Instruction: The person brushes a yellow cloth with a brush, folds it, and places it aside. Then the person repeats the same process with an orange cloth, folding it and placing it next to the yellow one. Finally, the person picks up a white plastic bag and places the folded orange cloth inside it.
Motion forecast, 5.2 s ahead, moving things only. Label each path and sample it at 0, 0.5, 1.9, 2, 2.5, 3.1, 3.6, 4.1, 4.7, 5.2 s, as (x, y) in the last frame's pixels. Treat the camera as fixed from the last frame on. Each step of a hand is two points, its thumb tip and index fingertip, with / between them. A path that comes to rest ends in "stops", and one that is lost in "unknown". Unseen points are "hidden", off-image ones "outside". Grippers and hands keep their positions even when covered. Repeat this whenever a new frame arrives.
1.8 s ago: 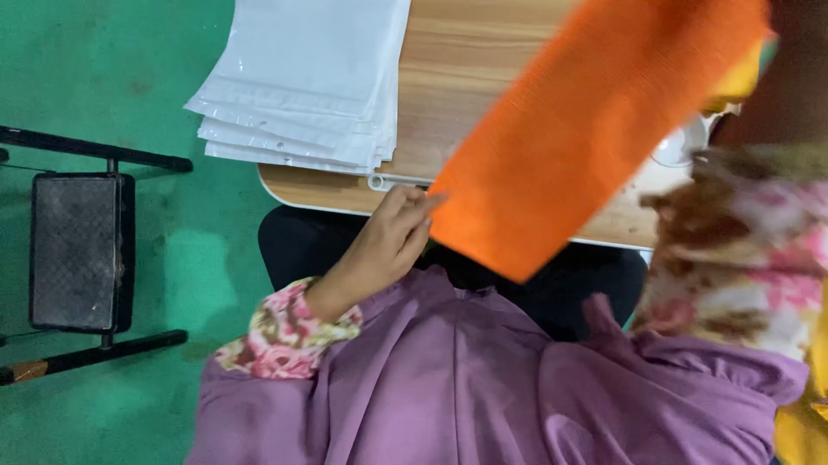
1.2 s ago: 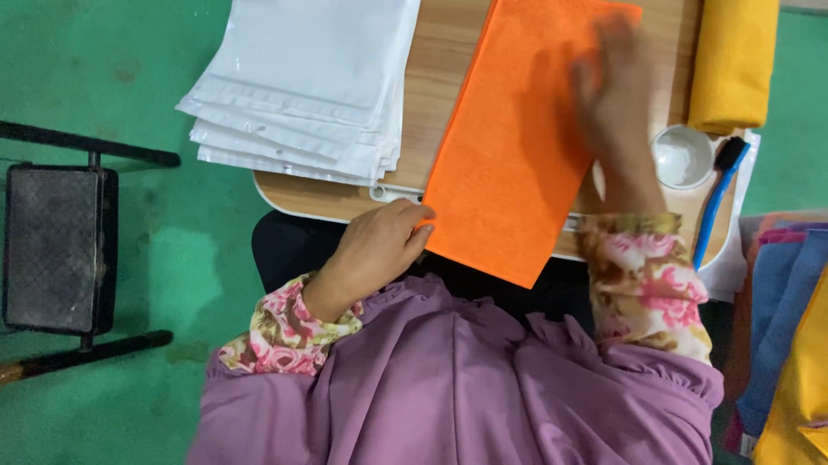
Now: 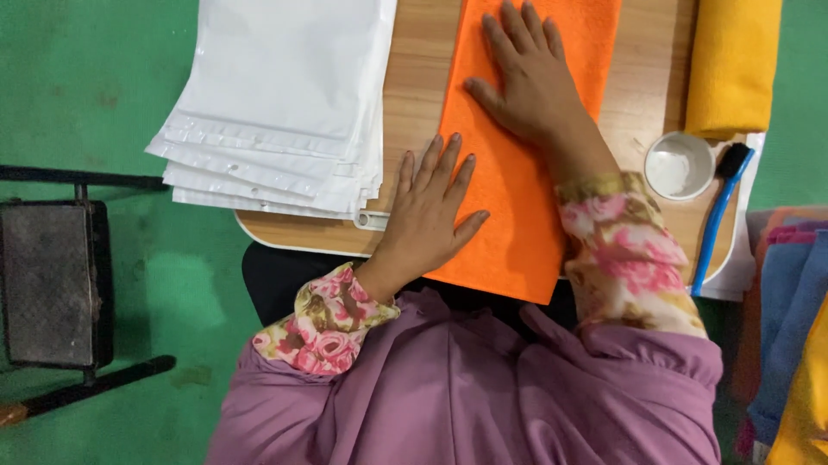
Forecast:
blue brush with black bristles: (715, 217) (723, 213) (510, 145) (548, 133) (514, 120) (592, 45) (554, 34) (620, 58) (550, 161) (502, 190)
left hand: (487, 212)/(472, 158) (499, 205)/(480, 143) (471, 144)/(463, 85) (472, 144)/(464, 85) (475, 144)/(466, 85) (474, 143)/(470, 85) (472, 145)/(470, 87) (473, 143)/(466, 85) (465, 135)/(458, 82) (463, 134)/(456, 83)
right hand: (473, 80)/(491, 17) (707, 228)/(734, 209) (539, 177)/(530, 148) (566, 164)/(564, 136) (536, 143)/(533, 123) (606, 83)/(599, 69) (567, 62)/(564, 36) (641, 109)/(627, 68) (568, 194)/(566, 173) (530, 231)/(524, 203)

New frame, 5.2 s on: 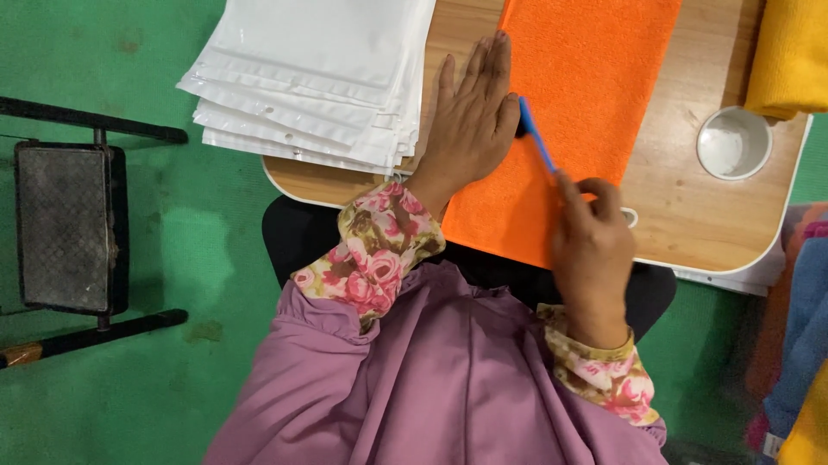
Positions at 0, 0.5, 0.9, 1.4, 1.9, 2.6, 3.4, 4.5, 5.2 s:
orange cloth: (563, 114) (563, 114) (563, 114) (563, 114) (563, 114) (563, 114) (563, 124) (595, 78) (591, 91)
blue brush with black bristles: (546, 158) (558, 181) (650, 202) (626, 209) (599, 228) (715, 148) (702, 119) stops
left hand: (507, 97)/(505, 40) (508, 105)/(507, 40) (506, 115)/(513, 57) (463, 157)/(494, 113) (464, 157)/(495, 112) (469, 156)/(499, 115) (503, 217)/(523, 182) (508, 134)/(515, 67) (515, 139)/(522, 95)
right hand: (568, 204)/(565, 174) (578, 227)/(580, 197) (656, 257)/(655, 219) (639, 259)/(634, 222) (622, 272)/(614, 246) (705, 214)/(716, 175) (593, 262)/(577, 249) (645, 124)/(712, 68) (660, 140)/(682, 140)

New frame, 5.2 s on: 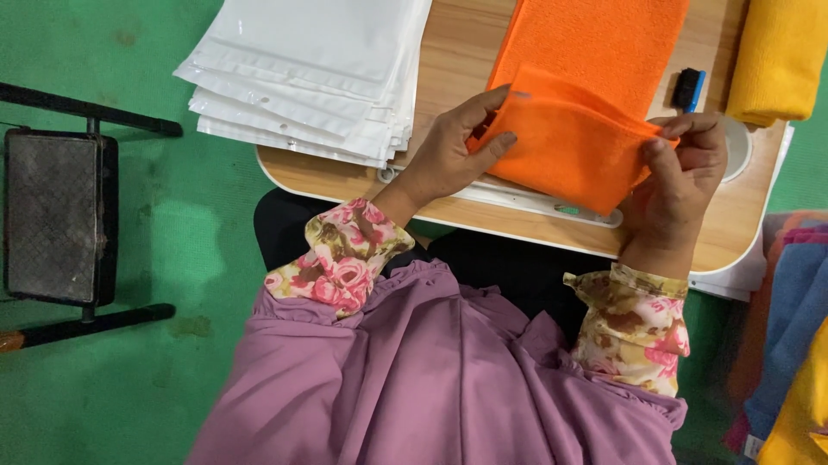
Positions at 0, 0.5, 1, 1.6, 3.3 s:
orange cloth: (585, 90) (581, 91) (577, 94) (605, 94) (569, 61)
left hand: (512, 135)/(519, 92) (504, 124)/(495, 130) (498, 133)/(486, 124) (520, 130)/(499, 120) (486, 152)/(488, 106)
right hand: (651, 139)/(671, 140) (648, 150)/(663, 152) (647, 159)/(663, 158) (734, 179)/(759, 174) outside

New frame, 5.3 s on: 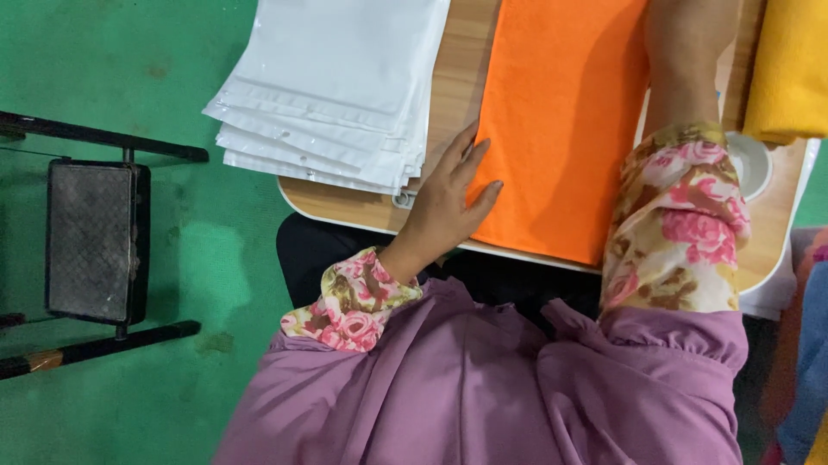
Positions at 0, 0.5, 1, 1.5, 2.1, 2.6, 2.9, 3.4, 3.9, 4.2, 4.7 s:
orange cloth: (559, 116) (557, 118) (571, 134) (569, 134) (567, 142) (584, 117) (582, 115) (582, 111) (582, 107) stops
left hand: (499, 184)/(491, 141) (495, 181)/(494, 142) (498, 197)/(501, 159) (481, 184)/(489, 169) (463, 231)/(486, 223) (518, 151)/(521, 100) (516, 152)/(521, 100) (520, 144)/(520, 91) (518, 135)/(514, 88) stops

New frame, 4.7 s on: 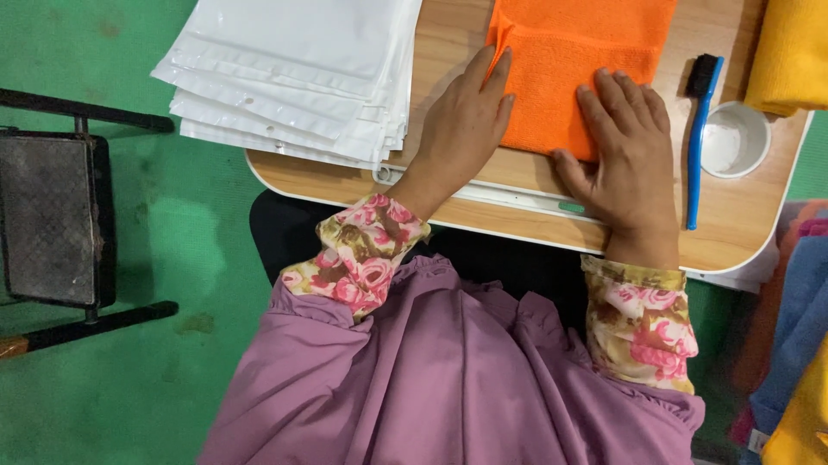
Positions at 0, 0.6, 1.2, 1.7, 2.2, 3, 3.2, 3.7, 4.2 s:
orange cloth: (572, 71) (572, 72) (571, 76) (576, 80) (576, 85) (588, 77) stops
left hand: (507, 98)/(506, 51) (497, 99)/(492, 56) (567, 146)/(574, 89) (564, 135)/(570, 84) (501, 66)/(515, 50) (514, 62)/(527, 1) (512, 68)/(526, 1) (511, 71)/(522, 12) (503, 67)/(515, 19)
right hand: (553, 150)/(581, 89) (586, 175)/(570, 117) (585, 132)/(601, 77) (615, 105)/(614, 70) (619, 103)/(633, 92) (652, 70)/(677, 53) (649, 71)/(677, 50) (645, 75)/(662, 49) (562, 104)/(581, 49)

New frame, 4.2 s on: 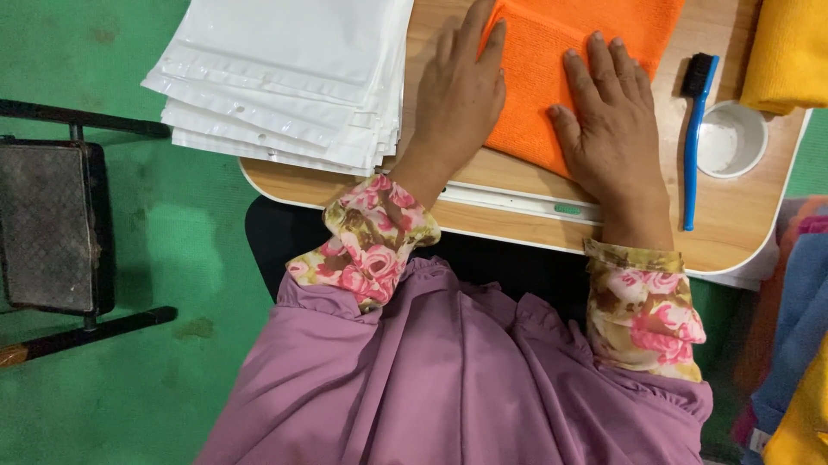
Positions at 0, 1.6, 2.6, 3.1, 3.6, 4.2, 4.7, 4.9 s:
orange cloth: (572, 78) (573, 68) (561, 84) (561, 85) (562, 91) (561, 91) (561, 100) (553, 116)
left hand: (493, 70)/(503, 22) (585, 136)/(581, 67) (492, 54)/(512, 23) (533, 62)/(560, 32) (511, 67)/(519, 67) (500, 35)/(538, 3) (501, 51)/(515, 44) (468, 89)/(498, 80)

